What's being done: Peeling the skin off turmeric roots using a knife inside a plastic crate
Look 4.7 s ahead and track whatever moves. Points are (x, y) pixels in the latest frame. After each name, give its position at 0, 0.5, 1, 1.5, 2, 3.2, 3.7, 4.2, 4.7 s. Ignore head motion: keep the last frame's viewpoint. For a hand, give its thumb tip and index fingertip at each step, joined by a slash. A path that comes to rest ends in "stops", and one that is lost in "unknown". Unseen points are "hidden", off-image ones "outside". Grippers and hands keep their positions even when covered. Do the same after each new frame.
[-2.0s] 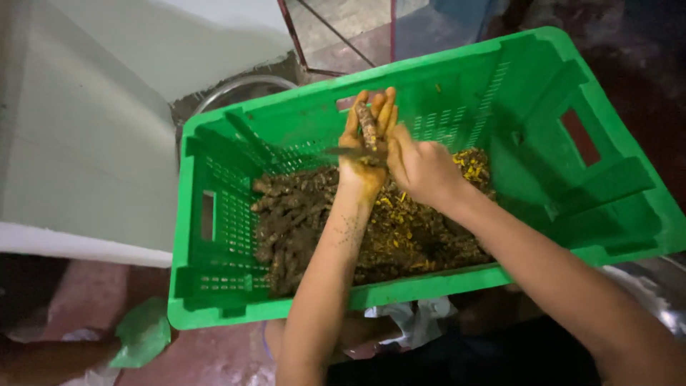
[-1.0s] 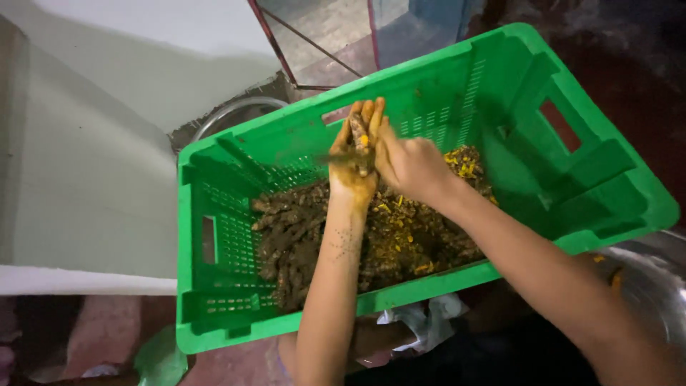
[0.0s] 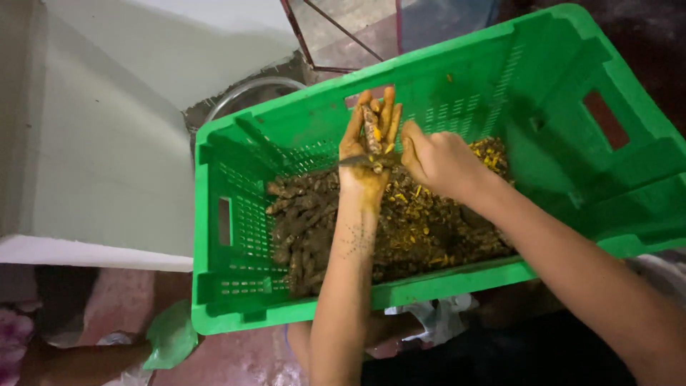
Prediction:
small kitchen knife: (379, 160) (377, 158) (376, 128) (361, 170) (375, 156) (366, 132) (366, 140) (365, 140) (366, 148)
left hand: (359, 107)/(369, 92) (353, 106)/(360, 92) (376, 108)/(389, 84) (361, 106)/(370, 85) (366, 117)/(373, 95) (359, 119)/(365, 99) (353, 116)/(360, 98) (357, 117)/(365, 98) (360, 116)/(368, 101)
right hand: (403, 146)/(405, 132) (398, 147)/(397, 146) (388, 135)/(387, 136) (381, 174)/(379, 149) (390, 160)/(392, 151) (381, 146)/(385, 119) (381, 149)/(388, 137) (380, 143)/(383, 130) (385, 153)/(388, 145)

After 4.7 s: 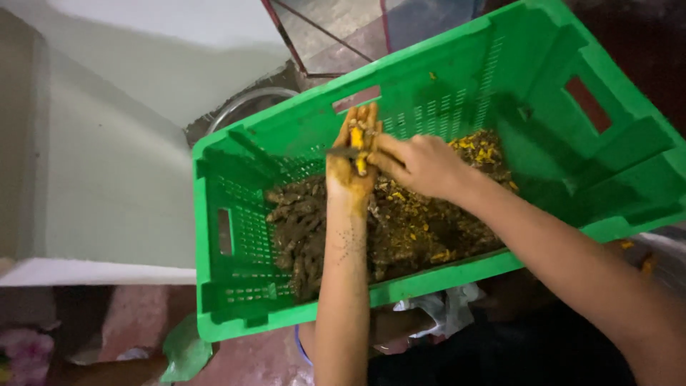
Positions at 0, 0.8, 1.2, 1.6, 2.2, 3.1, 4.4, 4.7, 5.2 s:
small kitchen knife: (356, 153) (369, 123) (375, 128) (402, 102) (401, 119) (382, 134) (372, 153) (388, 120) (370, 132)
finger-shaped turmeric root: (358, 147) (377, 145) (380, 136) (384, 144) (383, 140) (387, 142) (364, 139) (375, 145) (370, 155)
left hand: (350, 123)/(357, 108) (372, 126)/(375, 128) (372, 134)/(379, 124) (380, 140)/(384, 126) (379, 137)/(382, 132) (382, 139)/(383, 135) (362, 139)/(374, 135) (369, 126)/(381, 129) (365, 130)/(373, 107)
right hand: (374, 157)/(377, 149) (387, 136)/(395, 128) (392, 134)/(402, 125) (413, 117)/(426, 117) (412, 128)/(424, 126) (396, 140)/(411, 132) (382, 158)/(395, 150) (392, 137)/(400, 135) (392, 151)/(387, 139)

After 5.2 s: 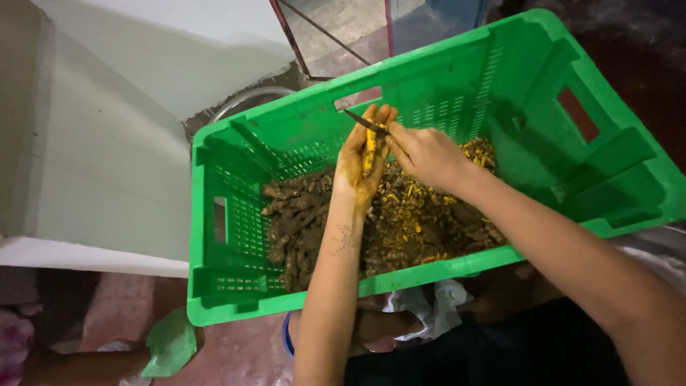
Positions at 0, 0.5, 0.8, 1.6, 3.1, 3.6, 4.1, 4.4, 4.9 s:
small kitchen knife: (371, 125) (363, 126) (360, 150) (352, 145) (351, 164) (355, 174) (352, 166) (362, 137) (355, 144)
finger-shaped turmeric root: (370, 149) (360, 138) (352, 145) (353, 138) (344, 142) (341, 141) (343, 140) (345, 137) (348, 144)
left hand: (366, 125)/(375, 103) (352, 119)/(359, 98) (347, 125)/(351, 105) (338, 119)/(342, 101) (326, 119)/(336, 115) (327, 112)/(334, 96) (331, 117)/(341, 100) (334, 112)/(351, 94) (333, 113)/(343, 98)
right hand: (391, 144)/(387, 133) (379, 150)/(373, 140) (381, 163)/(375, 154) (374, 167)/(368, 153) (365, 169)/(358, 159) (367, 179)/(363, 169) (372, 174)/(369, 163) (373, 155)/(375, 145) (372, 162)/(371, 152)

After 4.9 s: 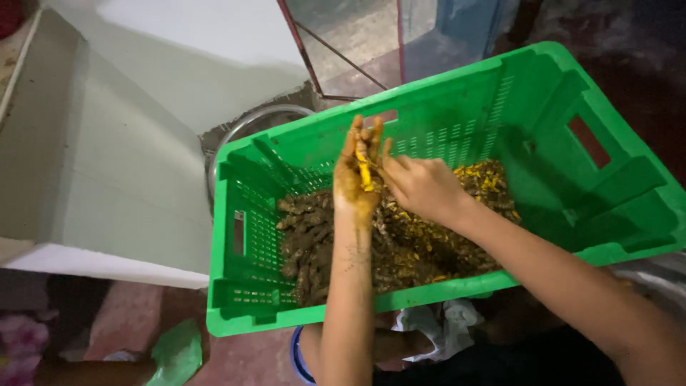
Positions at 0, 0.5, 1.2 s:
small kitchen knife: (371, 163) (368, 161) (366, 190)
right hand: (388, 181)/(387, 171) (385, 180)/(382, 168) (392, 195)/(385, 182)

